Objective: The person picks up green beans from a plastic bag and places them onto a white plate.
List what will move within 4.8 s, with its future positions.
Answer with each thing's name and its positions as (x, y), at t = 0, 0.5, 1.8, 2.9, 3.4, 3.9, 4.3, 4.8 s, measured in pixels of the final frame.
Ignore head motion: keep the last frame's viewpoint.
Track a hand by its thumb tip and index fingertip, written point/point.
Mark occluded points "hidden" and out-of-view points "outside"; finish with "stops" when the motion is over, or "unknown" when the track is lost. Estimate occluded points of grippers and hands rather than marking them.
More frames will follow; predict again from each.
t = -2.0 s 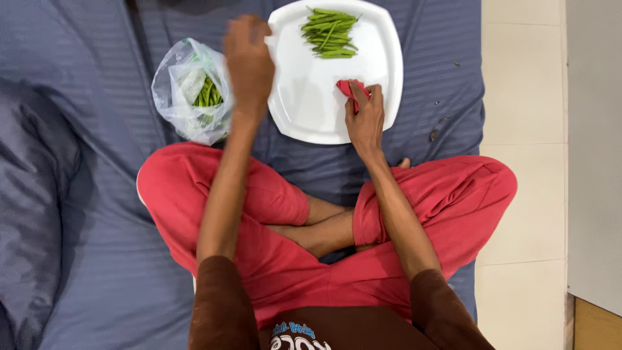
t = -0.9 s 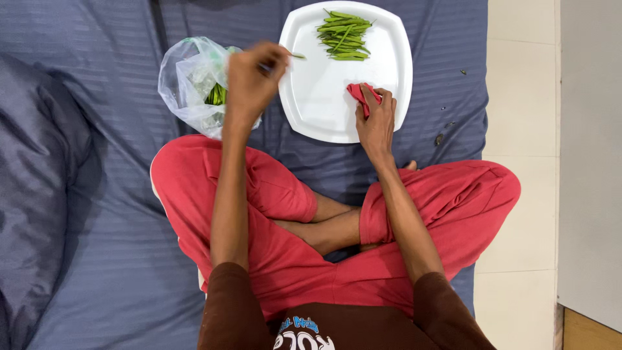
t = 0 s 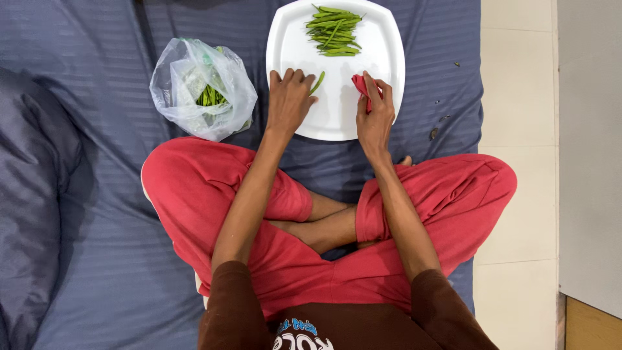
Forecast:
small red cloth: (363, 87) (333, 95) (361, 88) (350, 87) (342, 91) (348, 83) (363, 85) (361, 86)
green bean: (314, 87) (339, 87) (342, 93) (340, 92) (347, 83) (340, 87) (338, 95) (334, 98)
left hand: (317, 98)/(314, 81) (321, 96)/(319, 96) (318, 94)/(320, 92) (318, 100)/(323, 99) (318, 100)/(322, 100) (320, 99)/(322, 102) (329, 113)/(330, 106) (321, 95)/(329, 86)
right hand: (364, 95)/(367, 71) (338, 110)/(328, 91) (369, 105)/(363, 82) (361, 100)/(357, 80) (349, 104)/(345, 87) (360, 95)/(354, 76) (371, 98)/(369, 77) (370, 99)/(368, 79)

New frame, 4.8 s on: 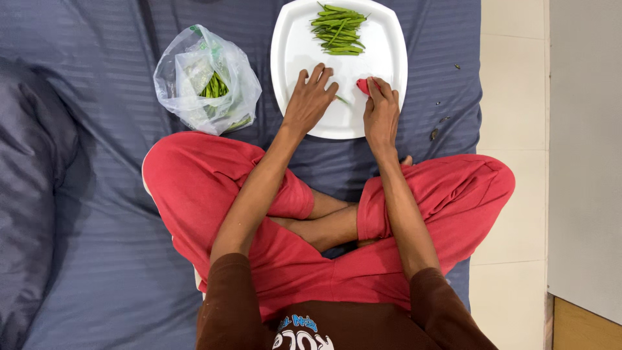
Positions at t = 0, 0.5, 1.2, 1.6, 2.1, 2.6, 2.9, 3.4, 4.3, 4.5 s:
small red cloth: (364, 86) (337, 90) (371, 85) (337, 94) (359, 88) (335, 95) (346, 92) (365, 89) (352, 87) (361, 92)
green bean: (337, 97) (331, 94) (342, 91) (344, 91) (346, 91) (352, 88) (339, 96) (343, 93) (342, 97) (343, 98)
left hand: (324, 94)/(332, 84) (328, 96)/(323, 97) (322, 97)/(318, 99) (331, 97)/(324, 98) (325, 98)/(321, 101) (329, 101)/(327, 101) stops
right hand: (373, 99)/(371, 79) (346, 101)/(343, 82) (378, 100)/(374, 78) (344, 108)/(338, 88) (371, 103)/(365, 80) (345, 109)/(337, 90) (358, 105)/(353, 85) (372, 101)/(371, 81) (363, 101)/(358, 80) (370, 106)/(368, 84)

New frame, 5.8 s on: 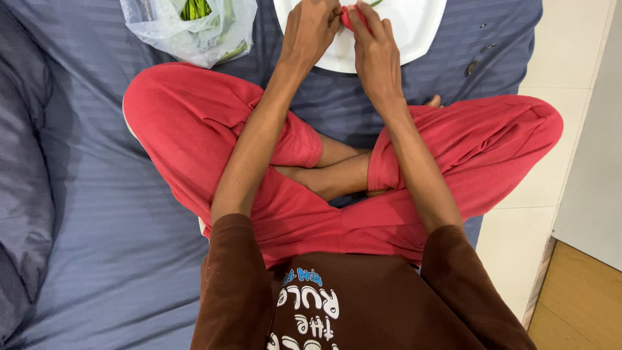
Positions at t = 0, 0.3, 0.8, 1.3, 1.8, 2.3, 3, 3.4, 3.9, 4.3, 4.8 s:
small red cloth: (351, 17) (359, 10) outside (350, 13) outside (356, 9) outside (351, 12) outside (388, 6) (352, 6)
green bean: (370, 5) (348, 13) (365, 5) (375, 3) (369, 3) (347, 13) (367, 7) (358, 2) outside (345, 9) (338, 8)
left hand: (337, 13)/(336, 11) (334, 15)/(332, 15) (346, 22)/(339, 17) (345, 17)/(340, 15) (344, 13)/(339, 11) (343, 15)/(337, 15) (332, 10)/(328, 21) (336, 13)/(332, 18) (324, 12)/(319, 15) (332, 12)/(344, 2) (342, 8)/outside
right hand: (361, 37)/(353, 10) (383, 38)/(371, 1) (391, 23)/outside (366, 34)/(355, 4) (410, 20)/outside (370, 22)/(358, 1) (408, 22)/outside (367, 26)/(357, 4) (416, 17)/outside (399, 21)/outside (365, 23)/outside

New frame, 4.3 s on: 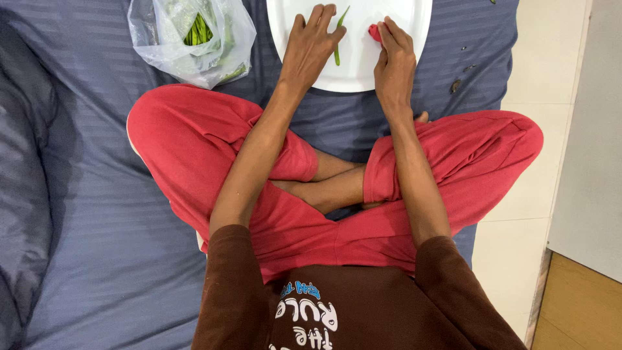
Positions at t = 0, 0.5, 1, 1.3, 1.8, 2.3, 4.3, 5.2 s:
small red cloth: (376, 32) (343, 32) (336, 36) (344, 31) (374, 20) (355, 26) (344, 40) (340, 35)
green bean: (337, 35) (330, 34) (357, 29) (339, 40) (347, 25) (344, 34) hidden hidden
left hand: (325, 38)/(336, 28) (334, 34)/(331, 19) (334, 42)/(328, 38) (329, 40)/(325, 39) (323, 35)/(326, 31) (329, 39)/(329, 38) unknown
right hand: (387, 45)/(382, 22) (356, 47)/(347, 23) (352, 60)/(338, 27) (364, 50)/(348, 22) (387, 50)/(384, 10) (375, 52)/(359, 19) (358, 50)/(346, 33) (356, 52)/(343, 28)

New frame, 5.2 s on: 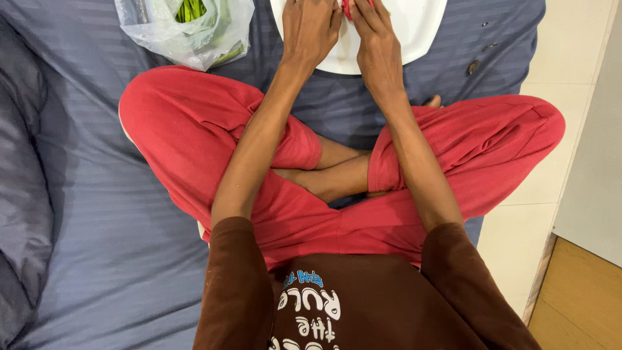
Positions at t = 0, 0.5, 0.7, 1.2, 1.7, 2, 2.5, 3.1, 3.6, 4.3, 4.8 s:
small red cloth: (348, 8) outside (344, 8) outside (346, 4) outside (350, 4) outside outside outside outside
green bean: hidden (364, 4) outside (358, 1) outside (357, 4) (360, 3) (363, 2) outside outside outside
right hand: (366, 28)/outside (396, 24)/outside (368, 36)/(353, 0) (390, 26)/outside (367, 35)/outside (386, 24)/outside (370, 34)/outside (392, 20)/outside (397, 19)/outside (390, 18)/outside (383, 19)/outside

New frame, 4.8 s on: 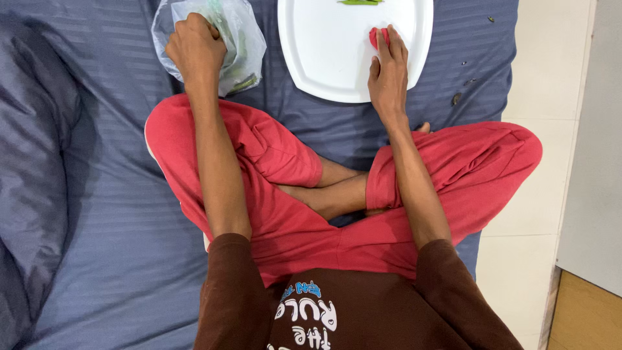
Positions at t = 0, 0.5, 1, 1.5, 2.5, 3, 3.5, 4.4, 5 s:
small red cloth: (378, 37) (379, 38) (380, 35) (385, 36) (384, 33) (352, 41) (364, 36) (353, 41) (352, 38)
green bean: hidden outside (345, 33) (347, 62) (351, 37) (355, 36) (346, 41) (341, 45) (368, 32)
left hand: (210, 33)/(207, 35) outside (344, 36)/(344, 31) (336, 50)/(337, 36) (334, 43)/(329, 48) (332, 44)/(331, 48) (330, 48)/(328, 49) (332, 48)/(327, 48) (340, 45)/(337, 45)
right hand: (377, 60)/(381, 31) (379, 63)/(382, 31) (385, 60)/(384, 27) (392, 59)/(392, 28) (391, 65)/(385, 24) (357, 67)/(339, 40) (383, 59)/(366, 29) (370, 61)/(356, 34) (366, 64)/(354, 35)

